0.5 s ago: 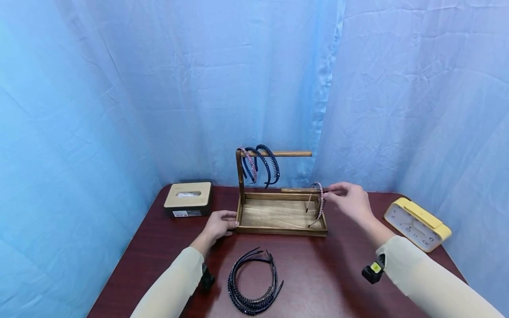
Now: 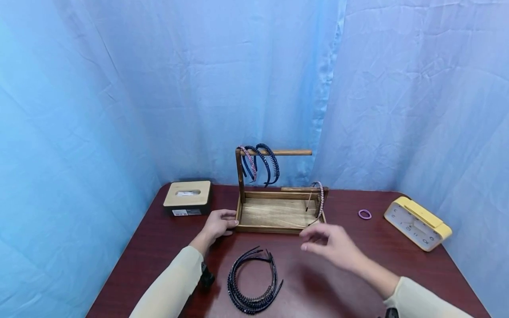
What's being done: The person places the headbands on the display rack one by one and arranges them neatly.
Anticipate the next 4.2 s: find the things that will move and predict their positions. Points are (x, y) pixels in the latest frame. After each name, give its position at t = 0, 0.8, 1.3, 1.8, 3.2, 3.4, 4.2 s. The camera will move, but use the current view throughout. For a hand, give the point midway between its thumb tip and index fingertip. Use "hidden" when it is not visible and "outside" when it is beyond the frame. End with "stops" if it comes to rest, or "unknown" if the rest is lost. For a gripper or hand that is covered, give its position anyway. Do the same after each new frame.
pale beaded headband: (253, 279) (253, 279) (251, 279) (251, 274) (256, 268) (256, 265) (264, 249)
right hand: (304, 240) (267, 295) (265, 294) (264, 292) (267, 283) (269, 277) (284, 256)

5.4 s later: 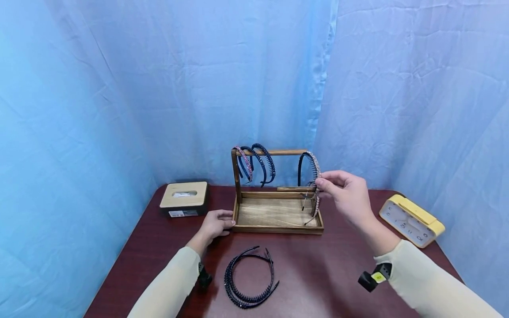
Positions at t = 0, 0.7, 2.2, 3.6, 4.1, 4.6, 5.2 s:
pale beaded headband: (309, 170) (307, 170) (299, 197) (297, 193) stops
right hand: (320, 179) (318, 173) (307, 195) (288, 256) (263, 286) (265, 293) (265, 294)

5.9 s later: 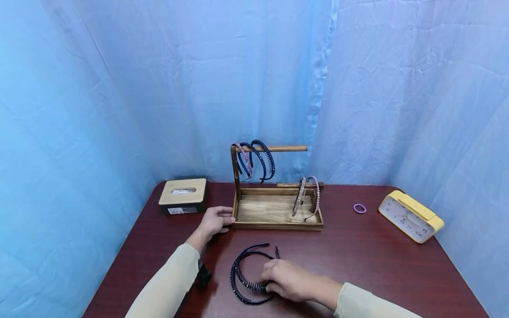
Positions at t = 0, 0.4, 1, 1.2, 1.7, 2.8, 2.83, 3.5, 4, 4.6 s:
black toothed headband: (256, 268) (256, 263) (270, 236) (278, 219) (297, 178) (295, 191) (295, 192) (295, 198) stops
right hand: (265, 285) (269, 275) (285, 242) (294, 226) (306, 185) (298, 189) (299, 190) (300, 194) (300, 197) (299, 220)

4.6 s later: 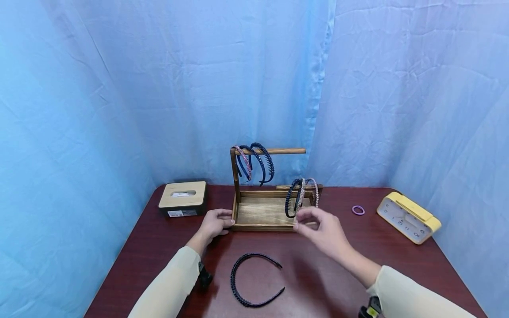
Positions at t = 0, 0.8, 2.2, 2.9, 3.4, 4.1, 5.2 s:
black studded headband: (255, 280) (255, 281) (263, 276) (270, 238) (287, 195) (290, 170) (280, 197)
right hand: (298, 221) (268, 301) (266, 299) (285, 256) (297, 220) (293, 191) (281, 209)

